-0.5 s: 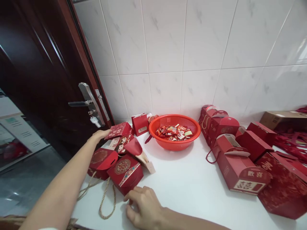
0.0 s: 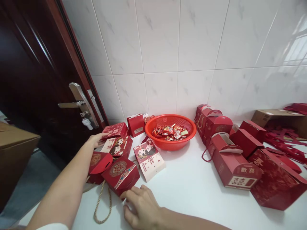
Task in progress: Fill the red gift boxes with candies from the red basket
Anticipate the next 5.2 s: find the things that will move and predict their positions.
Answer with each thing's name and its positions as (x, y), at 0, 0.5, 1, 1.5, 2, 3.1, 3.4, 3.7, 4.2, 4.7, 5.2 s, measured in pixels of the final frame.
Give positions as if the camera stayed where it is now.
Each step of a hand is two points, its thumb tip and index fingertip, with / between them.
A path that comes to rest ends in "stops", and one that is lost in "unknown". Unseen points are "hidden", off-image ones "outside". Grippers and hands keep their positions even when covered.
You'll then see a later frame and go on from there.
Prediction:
flat red gift box with gold characters: (126, 137) (149, 142) (182, 148) (192, 168) (175, 173) (173, 171) (174, 171) (173, 170) (174, 170) stops
right hand: (124, 213)/(120, 201) (127, 202)/(123, 199) (183, 159)/(182, 147) (200, 158)/(192, 158) (184, 164)/(181, 161) stops

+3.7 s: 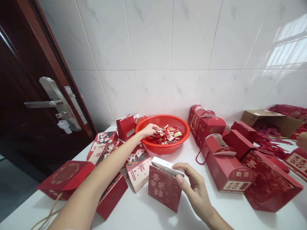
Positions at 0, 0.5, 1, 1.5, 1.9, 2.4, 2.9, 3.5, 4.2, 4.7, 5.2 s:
left hand: (160, 135)/(161, 132) (157, 131)/(159, 126) (153, 122)/(152, 123) (151, 142)/(153, 136) (152, 134)/(153, 134) (154, 127)/(153, 127) (159, 125)/(156, 124) (161, 130)/(161, 126) (161, 136)/(165, 135) (165, 146)/(166, 144) (163, 133)/(164, 133)

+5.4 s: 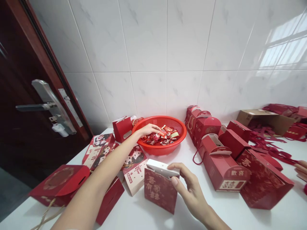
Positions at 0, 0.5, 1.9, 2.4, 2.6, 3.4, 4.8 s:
small handful of red wrapped candies: (154, 135) (153, 132) (164, 162) (164, 164) hidden hidden hidden
left hand: (160, 133)/(161, 132) (160, 129)/(160, 129) (161, 152)/(163, 159) (172, 166)/(182, 162) (174, 157)/(180, 154) (158, 173)/(170, 144) (119, 160)/(121, 161)
right hand: (173, 176)/(168, 172) (172, 177)/(168, 172) (172, 176)/(167, 161) (172, 176)/(168, 162) (172, 176)/(168, 161) (170, 181)/(170, 160) unknown

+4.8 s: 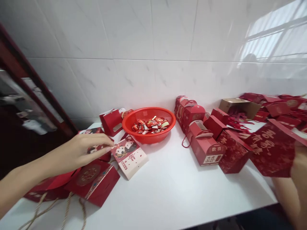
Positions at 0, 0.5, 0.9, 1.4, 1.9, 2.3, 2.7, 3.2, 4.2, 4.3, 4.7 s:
red gift box with gold emblem, patterned edge and rope handle: (94, 181) (94, 181) (98, 193) (148, 182) (149, 176) (145, 177) (144, 176) (151, 182) (151, 178) (150, 179) (153, 159)
left hand: (111, 148)/(114, 150) (95, 163)/(99, 157) (96, 206)/(113, 164) (139, 193)/(161, 191) (148, 187)/(165, 170) (147, 174)/(156, 160) (148, 172)/(144, 183) (142, 193)/(160, 166) (149, 191)/(151, 160) (149, 196)/(151, 162) (156, 167)/(147, 150)

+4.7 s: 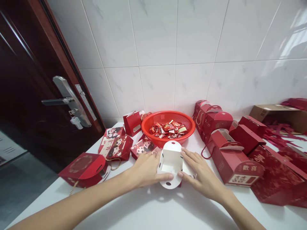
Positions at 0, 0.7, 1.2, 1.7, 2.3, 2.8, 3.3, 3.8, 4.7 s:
red gift box with gold emblem, patterned edge and rope handle: (171, 166) (166, 169) stops
handful of red and white wrapped candies: hidden hidden hidden (167, 122) (161, 124) (168, 134) (169, 133) (167, 132) (178, 140)
left hand: (173, 175)/(164, 154) (185, 135)/(187, 130) (182, 137)/(186, 133) (168, 125)/(170, 117) (161, 119)/(161, 117) (168, 140)/(171, 140) (171, 141)/(171, 138) (172, 130)/(165, 130) (180, 142)/(182, 134)
right hand: (180, 171)/(177, 154) (173, 179)/(174, 157) stops

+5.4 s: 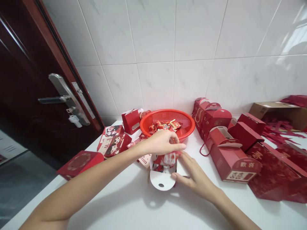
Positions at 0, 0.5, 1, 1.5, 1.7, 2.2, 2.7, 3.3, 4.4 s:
red gift box with gold emblem, patterned edge and rope handle: (164, 171) (164, 169) (164, 169) (165, 166) (164, 165) (163, 169) (164, 172) (165, 174) (162, 179)
left hand: (185, 146)/(178, 148) (165, 164)/(169, 166) (167, 161)/(172, 167) (161, 149)/(166, 148) (152, 152)/(155, 145) (159, 170)/(162, 156) (162, 172)/(157, 143) (162, 170)/(161, 161) (162, 148)/(169, 140)
right hand: (171, 174)/(171, 152) (172, 175)/(172, 152) (172, 174)/(172, 152) (179, 165)/(184, 146) (184, 163)/(187, 153) (173, 180)/(171, 164) (173, 175)/(175, 153) (177, 164)/(176, 158) (180, 157)/(180, 150)

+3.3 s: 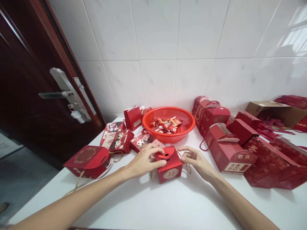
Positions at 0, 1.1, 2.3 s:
red gift box with gold emblem, patterned edge and rope handle: (169, 165) (169, 167) (249, 180)
left hand: (166, 162)/(165, 155) (170, 139)/(174, 133) (154, 148)/(156, 143)
right hand: (181, 156)/(178, 151) (186, 147)/(184, 142) (267, 162)/(266, 162)

